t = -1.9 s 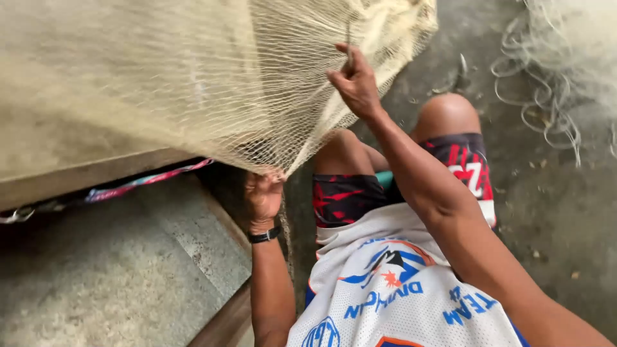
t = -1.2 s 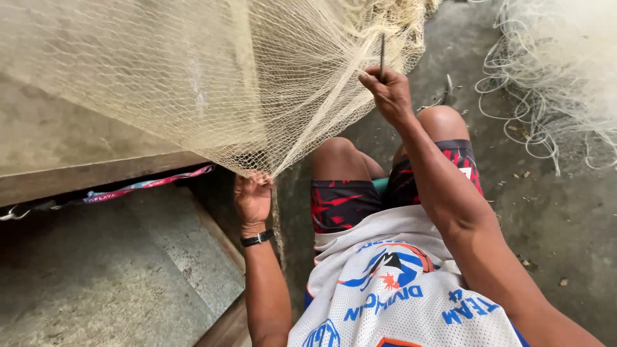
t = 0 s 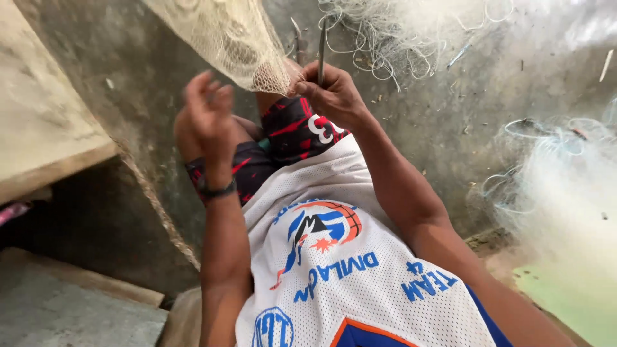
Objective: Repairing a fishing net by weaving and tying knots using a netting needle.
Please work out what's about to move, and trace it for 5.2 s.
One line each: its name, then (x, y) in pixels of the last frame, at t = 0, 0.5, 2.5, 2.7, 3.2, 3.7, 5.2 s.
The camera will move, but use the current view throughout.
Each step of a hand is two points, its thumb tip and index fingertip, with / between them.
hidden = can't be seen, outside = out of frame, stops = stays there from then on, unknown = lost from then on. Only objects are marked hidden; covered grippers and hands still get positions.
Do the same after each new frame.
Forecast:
beige fishing net: (229, 39) (257, 43) (219, 134) (213, 91) (222, 126) (216, 124) (197, 145)
gray netting needle: (321, 53) (345, 51) hidden hidden hidden (304, 94) (460, 264)
left hand: (211, 93)/(197, 80) (262, 69)/(257, 63) (220, 149)/(216, 148) (206, 167)/(204, 174) (217, 194)/(211, 192) (222, 185)/(225, 184) (198, 191)/(194, 190)
right hand: (299, 86)/(301, 86) (319, 86)/(320, 87) unknown

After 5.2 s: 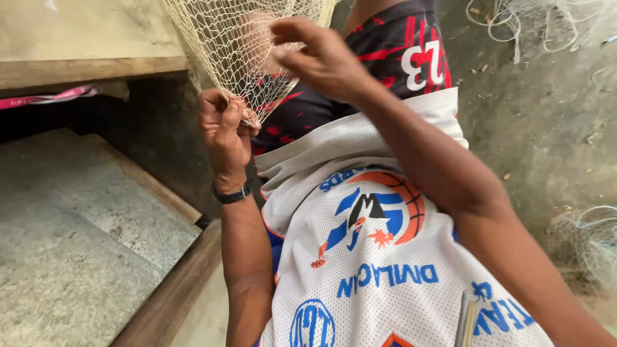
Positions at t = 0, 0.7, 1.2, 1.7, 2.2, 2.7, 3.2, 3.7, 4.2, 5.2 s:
beige fishing net: (246, 48) (261, 17) outside outside outside outside outside (310, 5) (332, 1) (348, 25)
knife with dark handle: hidden hidden outside outside outside (383, 60) (333, 93) (367, 94) (366, 109) (376, 129)
left hand: (235, 104)/(231, 103) (231, 61)/(225, 65) (218, 11)/(213, 25) outside outside (293, 48)/(294, 41) (295, 96)/(301, 93) (316, 102)/(310, 95) (344, 109)/(336, 106) (368, 121)/(365, 118)
right hand: (277, 55)/(270, 34) (288, 58)/(286, 46) outside outside outside (368, 58)/(364, 48) (310, 97)/(309, 94) (354, 86)/(342, 87) (355, 115)/(364, 113) (376, 116)/(369, 135)

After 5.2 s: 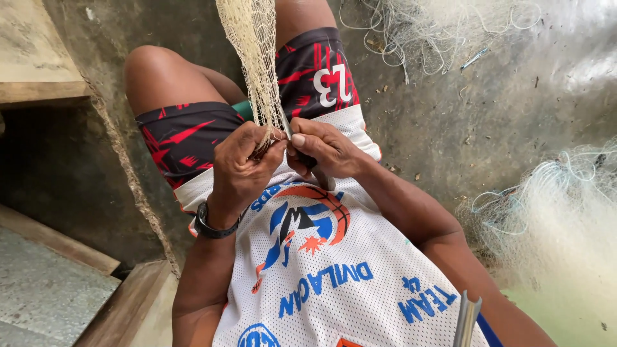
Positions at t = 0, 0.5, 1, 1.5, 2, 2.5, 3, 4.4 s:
beige fishing net: (254, 48) (257, 39) (239, 29) (219, 37) (248, 44) (254, 52) (255, 55) (206, 39)
knife with dark handle: (297, 147) (305, 147) (333, 145) (288, 140) (289, 143) (295, 149) (296, 150) (289, 134)
left hand: (287, 139)/(283, 137) (298, 139)/(294, 135) (269, 129)/(265, 128) (256, 143)/(251, 138) (282, 149)/(274, 149) (289, 149)/(283, 149) (291, 152)/(289, 152) (220, 134)/(217, 136)
right hand: (295, 135)/(291, 153) (308, 139)/(302, 156) (327, 140)/(320, 155) (281, 149)/(284, 145) (288, 143)/(296, 158) (293, 145)/(300, 173) (295, 144)/(296, 176) (261, 136)/(258, 132)

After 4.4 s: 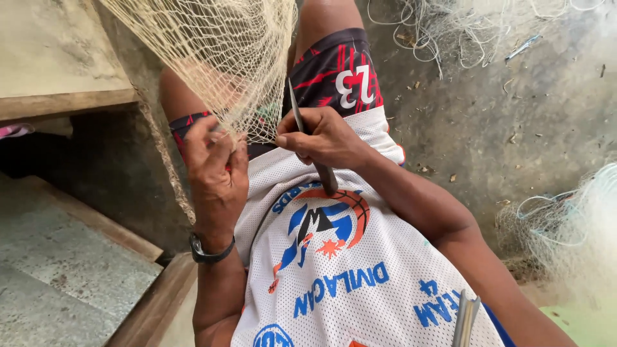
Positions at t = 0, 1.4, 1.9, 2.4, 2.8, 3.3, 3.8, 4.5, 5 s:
beige fishing net: (227, 53) (262, 45) (267, 43) (278, 42) (293, 48) (291, 57) (298, 54) (302, 64) (304, 46)
knife with dark handle: (307, 140) (326, 133) (329, 137) (331, 145) (337, 148) (347, 155) (344, 149) (370, 150) (357, 148)
left hand: (239, 142)/(237, 144) (269, 134)/(281, 131) (286, 147)/(285, 135) (297, 153)/(296, 148) (309, 158)/(314, 151) (315, 162)/(318, 155) (313, 165)/(325, 156) (324, 162)/(335, 148) (323, 159)/(325, 148)
right hand: (278, 142)/(277, 139) (300, 130)/(299, 129) (301, 128)/(302, 128) (306, 162)/(312, 150) (314, 150)/(312, 148) (320, 157)/(317, 155) (328, 165)/(337, 145) (337, 160)/(339, 147) (331, 147)/(330, 143)

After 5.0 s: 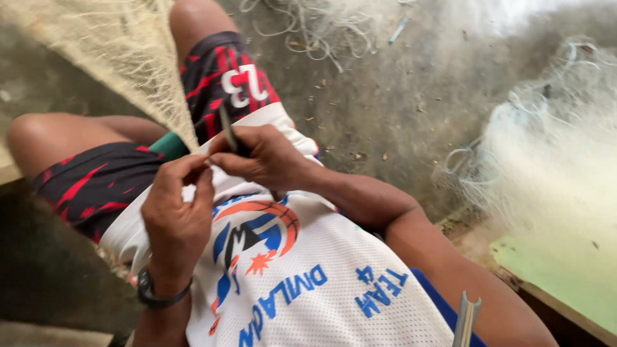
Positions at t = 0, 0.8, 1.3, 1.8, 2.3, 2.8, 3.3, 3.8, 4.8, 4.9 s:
beige fishing net: (130, 58) (127, 77) (145, 57) (131, 66) stops
knife with dark handle: (241, 147) (265, 156) (234, 155) (235, 160) (228, 159) (232, 158) (228, 165) (234, 167) (240, 153) (239, 154)
left hand: (204, 169)/(200, 156) (203, 167)/(204, 165) (204, 169)/(202, 175) (215, 160)/(212, 163) (219, 165)/(218, 165) (219, 167)/(220, 169) (222, 171)/(223, 173) (226, 174)/(228, 173) (204, 171)/(217, 160) (206, 171)/(220, 158)
right hand: (212, 155)/(209, 151) (236, 166)/(232, 165) (232, 171)/(236, 168) (228, 189)/(230, 161) (233, 157)/(235, 171) (236, 163)/(232, 172) (236, 162)/(238, 177) (239, 163)/(248, 186) (228, 171)/(239, 160) (228, 169)/(236, 159)

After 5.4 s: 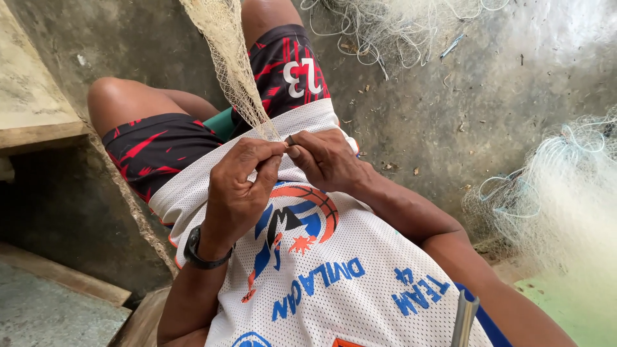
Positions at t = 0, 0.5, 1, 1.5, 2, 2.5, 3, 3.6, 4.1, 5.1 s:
beige fishing net: (227, 48) (224, 53) (218, 52) (156, 45) (127, 57) (132, 62) outside outside outside outside
knife with dark handle: (291, 143) (295, 146) (291, 215) (349, 139) (321, 144) (290, 140) (252, 134) (230, 120) (227, 64) (229, 38)
left hand: (277, 154)/(287, 147) (283, 157)/(289, 149) (269, 148)/(275, 140) (139, 134)/(139, 134) (65, 146)/(71, 146) (112, 149)/(104, 135) (171, 149)/(174, 144) (194, 140)/(193, 139) (157, 129)/(160, 128) (134, 101)/(138, 103)
right hand: (294, 146)/(287, 154) (298, 147)/(298, 169) (290, 203)/(299, 214) (366, 84)/(349, 94) (315, 163)/(309, 136) (279, 166)/(277, 152) (237, 159)/(243, 150) (211, 135)/(225, 130) (206, 77)/(219, 75) (212, 45)/(219, 41)

